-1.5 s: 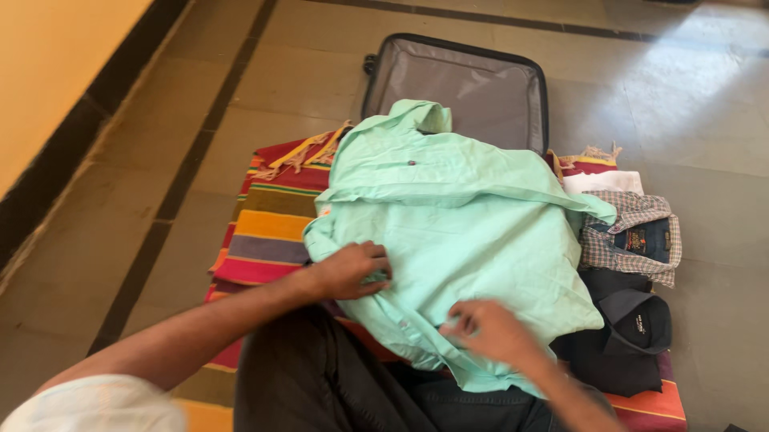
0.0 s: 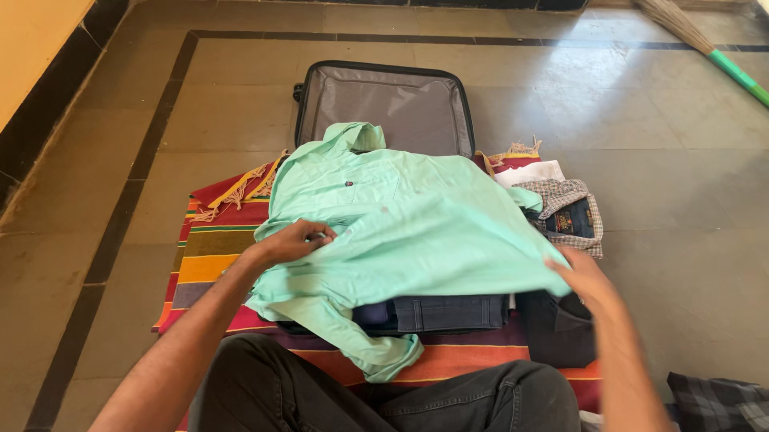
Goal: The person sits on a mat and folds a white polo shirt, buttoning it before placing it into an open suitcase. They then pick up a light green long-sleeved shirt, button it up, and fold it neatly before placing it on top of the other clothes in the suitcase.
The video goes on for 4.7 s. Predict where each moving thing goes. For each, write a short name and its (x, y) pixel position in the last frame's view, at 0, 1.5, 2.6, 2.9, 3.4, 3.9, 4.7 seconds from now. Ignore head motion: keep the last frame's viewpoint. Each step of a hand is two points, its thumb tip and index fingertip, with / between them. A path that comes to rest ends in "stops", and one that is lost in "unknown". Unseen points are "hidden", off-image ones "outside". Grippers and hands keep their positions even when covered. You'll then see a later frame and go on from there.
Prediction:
light green long-sleeved shirt: (396, 234) (394, 236) (413, 231) stops
left hand: (328, 243)/(331, 239) (445, 204)/(448, 191) (467, 220)/(465, 197) (461, 205)/(458, 203) (466, 208)/(460, 210) (464, 211)/(461, 211) (468, 216)/(468, 212)
right hand: (543, 265)/(540, 258) (480, 220)/(484, 214) (478, 213)/(479, 205) (475, 216)/(476, 206) (474, 212)/(478, 207) (473, 214)/(477, 209) (473, 214)/(482, 214)

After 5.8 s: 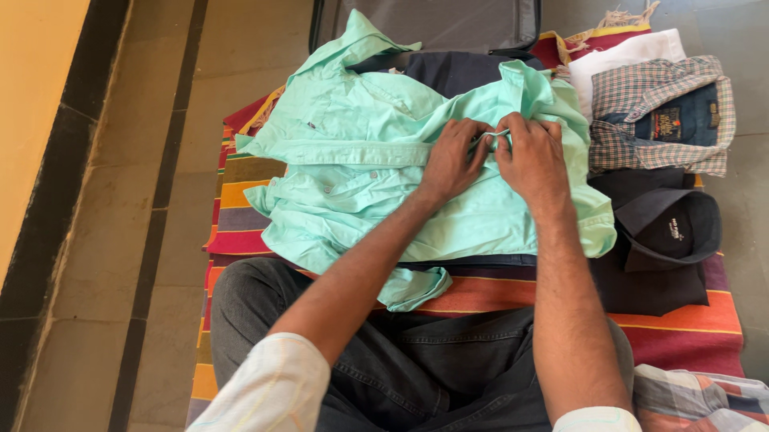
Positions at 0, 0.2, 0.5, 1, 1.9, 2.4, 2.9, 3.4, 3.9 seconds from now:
light green long-sleeved shirt: (418, 166) (419, 161) (419, 155) (406, 156) (395, 157) (401, 158) (407, 163) (410, 166) (414, 169)
left hand: (488, 139)/(487, 132) (438, 144)/(456, 124) (403, 141)/(411, 125) (405, 133)/(405, 126) (409, 130)/(407, 119) (417, 134)/(417, 130) (422, 131)/(422, 130) (424, 142)/(426, 133) (430, 143)/(429, 135)
right hand: (500, 140)/(502, 130) (523, 126)/(530, 113) (443, 154)/(447, 137) (421, 164)/(427, 152) (420, 145)/(415, 134) (421, 137)/(424, 130) (426, 140)/(430, 135) (430, 144)/(443, 121) (433, 139)/(441, 137)

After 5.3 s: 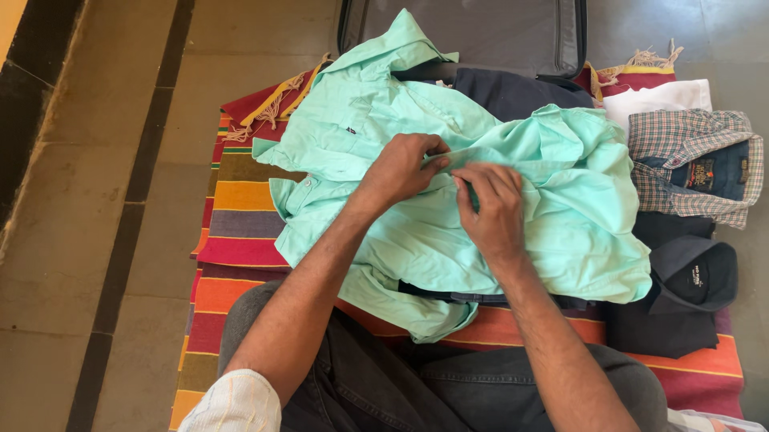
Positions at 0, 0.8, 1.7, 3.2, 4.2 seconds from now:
light green long-sleeved shirt: (447, 204) (452, 201) (454, 204) (456, 188) (458, 189)
left hand: (449, 163)/(447, 154) (454, 174)/(445, 179) (451, 181)/(445, 185) (449, 156)/(448, 153) (455, 162)/(450, 153)

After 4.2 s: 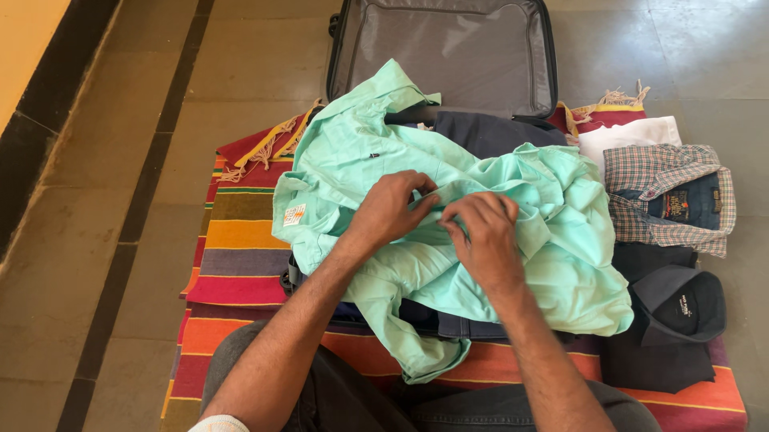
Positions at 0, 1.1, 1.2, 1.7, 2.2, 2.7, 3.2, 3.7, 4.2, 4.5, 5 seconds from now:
light green long-sleeved shirt: (442, 226) (446, 229) (446, 232) (444, 230) (447, 227) (438, 220) (427, 214) (438, 222) (436, 224) (430, 217) (417, 232)
left hand: (437, 200)/(433, 191) (440, 210)/(443, 207) (439, 217)/(442, 213) (438, 212)/(439, 213) (447, 210)/(445, 206) (394, 201)/(401, 184) (382, 176)/(381, 168) (355, 223)/(325, 207) (290, 231)/(276, 229) (302, 231)/(284, 217) (283, 224)/(283, 213)
right hand: (443, 228)/(447, 216) (453, 222)/(456, 215) (451, 225)/(456, 213) (455, 223)/(456, 218) (459, 223)/(461, 213) (451, 220)/(455, 208) (418, 221)/(410, 205) (467, 222)/(462, 204) (499, 253)/(495, 224) (467, 266)/(455, 233) (329, 253)/(308, 249)

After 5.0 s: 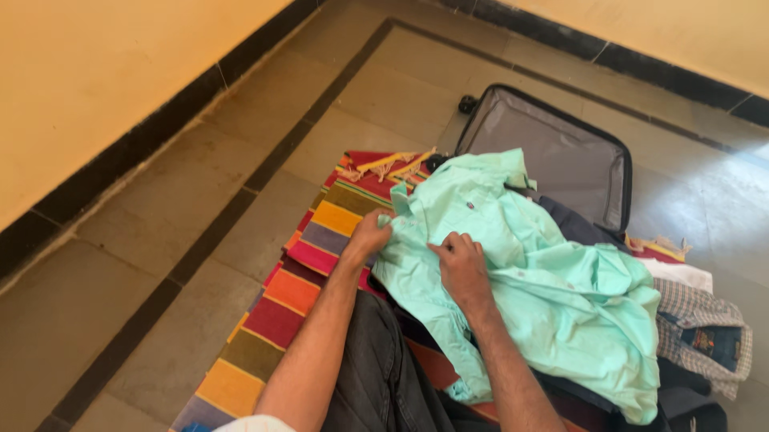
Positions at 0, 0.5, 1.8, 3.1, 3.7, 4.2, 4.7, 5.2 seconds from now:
light green long-sleeved shirt: (505, 274) (497, 274) (541, 289) (557, 302) (553, 300) (551, 299) (555, 302) (557, 306)
left hand: (390, 225)/(390, 218) (410, 224)/(404, 219) (528, 300)/(549, 278) (619, 320)/(612, 317) (635, 313)/(620, 307) (612, 315)/(596, 314) (629, 342)/(616, 328) (636, 354)/(636, 336)
right hand: (441, 258)/(429, 248) (445, 259)/(444, 243) (650, 356)/(659, 346) (642, 343)/(647, 339) (690, 369)/(707, 358) (673, 365)/(698, 359) (651, 393)/(657, 361) (721, 402)/(724, 393)

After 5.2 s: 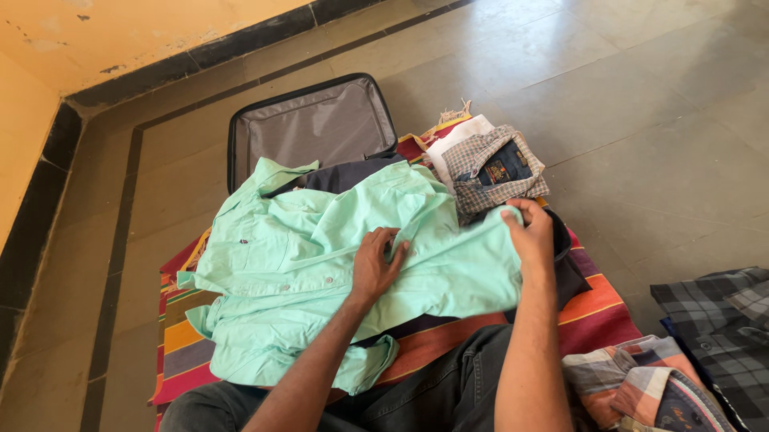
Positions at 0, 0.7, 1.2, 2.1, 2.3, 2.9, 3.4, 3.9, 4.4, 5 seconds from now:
light green long-sleeved shirt: (340, 264) (337, 264) (335, 265) (331, 264) (328, 263) (334, 259) (315, 265) (312, 270) stops
left hand: (408, 246)/(399, 233) (409, 236)/(402, 234) (397, 234)/(397, 236) (398, 242)/(396, 243) (394, 238)/(395, 243) (361, 255)/(361, 249) (355, 254)/(349, 253) (354, 247)/(354, 252) (361, 255)/(361, 253) (365, 263)/(361, 260)
right hand: (500, 213)/(500, 205) (452, 238)/(455, 228) (406, 245)/(407, 236) (404, 247)/(400, 228) (404, 244)/(407, 237) (392, 232)/(396, 229) (360, 264)/(362, 257) (356, 267)/(348, 265) (376, 273)/(369, 264) (387, 294)/(382, 286)

